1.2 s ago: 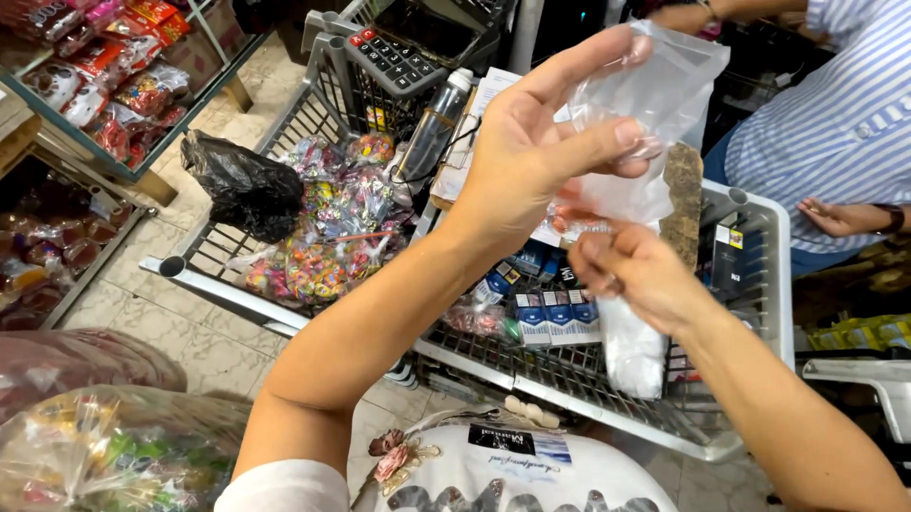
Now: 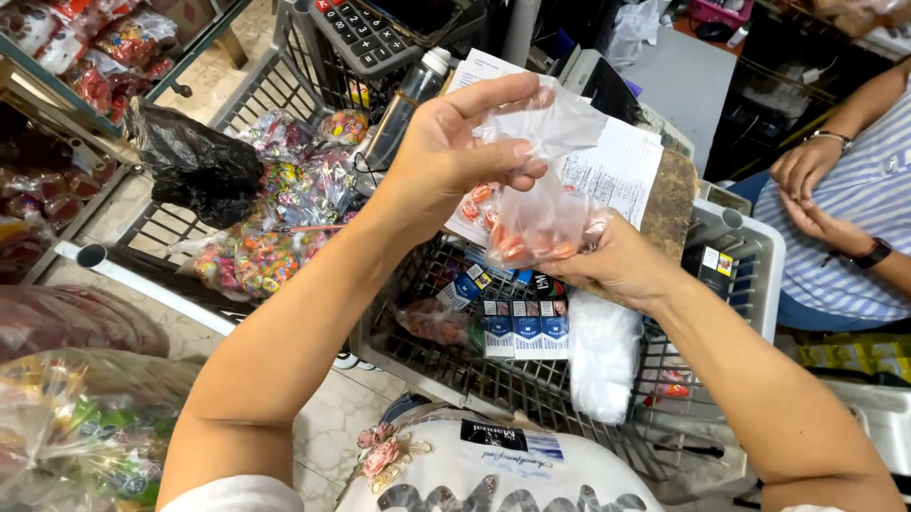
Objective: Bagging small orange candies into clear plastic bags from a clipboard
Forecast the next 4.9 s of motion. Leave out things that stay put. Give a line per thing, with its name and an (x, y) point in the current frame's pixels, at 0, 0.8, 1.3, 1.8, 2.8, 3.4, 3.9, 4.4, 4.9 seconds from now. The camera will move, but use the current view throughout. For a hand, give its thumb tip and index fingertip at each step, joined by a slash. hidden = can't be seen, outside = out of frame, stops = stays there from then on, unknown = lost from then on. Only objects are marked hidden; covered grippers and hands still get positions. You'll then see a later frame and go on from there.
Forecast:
clear plastic bag: (541, 185) (575, 338) (573, 332) (569, 294) (564, 337) (560, 308) (555, 342) (553, 324) (550, 340)
orange wrapped candy: hidden (582, 202) (587, 199) (589, 226) hidden hidden hidden hidden hidden
orange wrapped candy: hidden (539, 212) (539, 212) (539, 212) (532, 212) (577, 244) hidden hidden hidden
orange wrapped candy: hidden (515, 193) (515, 193) (515, 193) (515, 193) (515, 193) (515, 193) (556, 209) hidden
left hand: (533, 156)/(539, 88) (552, 363)/(595, 300) (552, 350)/(586, 301) (564, 297)/(576, 243) (550, 353)/(577, 305) (553, 321)/(569, 271) (539, 361)/(564, 323) (545, 337)/(565, 292) (536, 354)/(565, 314)
right hand: (540, 275)/(523, 243) (617, 203)/(605, 176) (581, 208)/(576, 201) (596, 239)/(585, 217) (549, 213)/(530, 200) (602, 237)/(588, 239) (525, 243)/(509, 206) (562, 228)/(561, 218) (553, 247)/(528, 234)

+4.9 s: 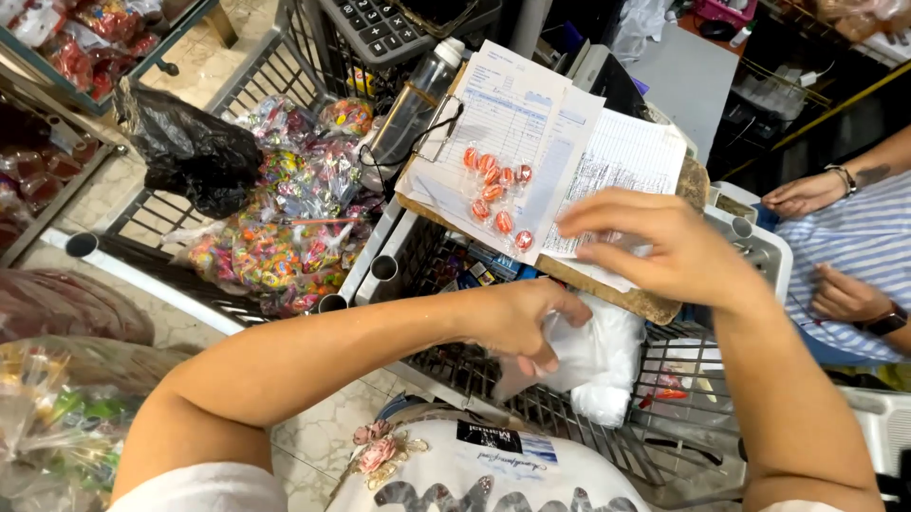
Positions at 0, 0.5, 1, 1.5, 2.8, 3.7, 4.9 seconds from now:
clear plastic bag: (567, 353) (565, 359) (567, 345) (567, 341) (574, 323) (566, 346) (565, 318)
orange wrapped candy: (524, 240) (564, 239) hidden hidden hidden hidden hidden
left hand: (554, 368)/(581, 326) (550, 370)/(576, 332) (558, 348)/(577, 308) (568, 354)/(587, 298) (568, 344)/(593, 282) (558, 355)/(585, 313) (562, 311)/(572, 281)
right hand: (581, 263)/(556, 248) (560, 256)/(552, 242) (592, 240)/(577, 241) (556, 226)/(559, 194) (567, 247)/(558, 219) (468, 241)/(447, 163) (560, 228)/(558, 216)

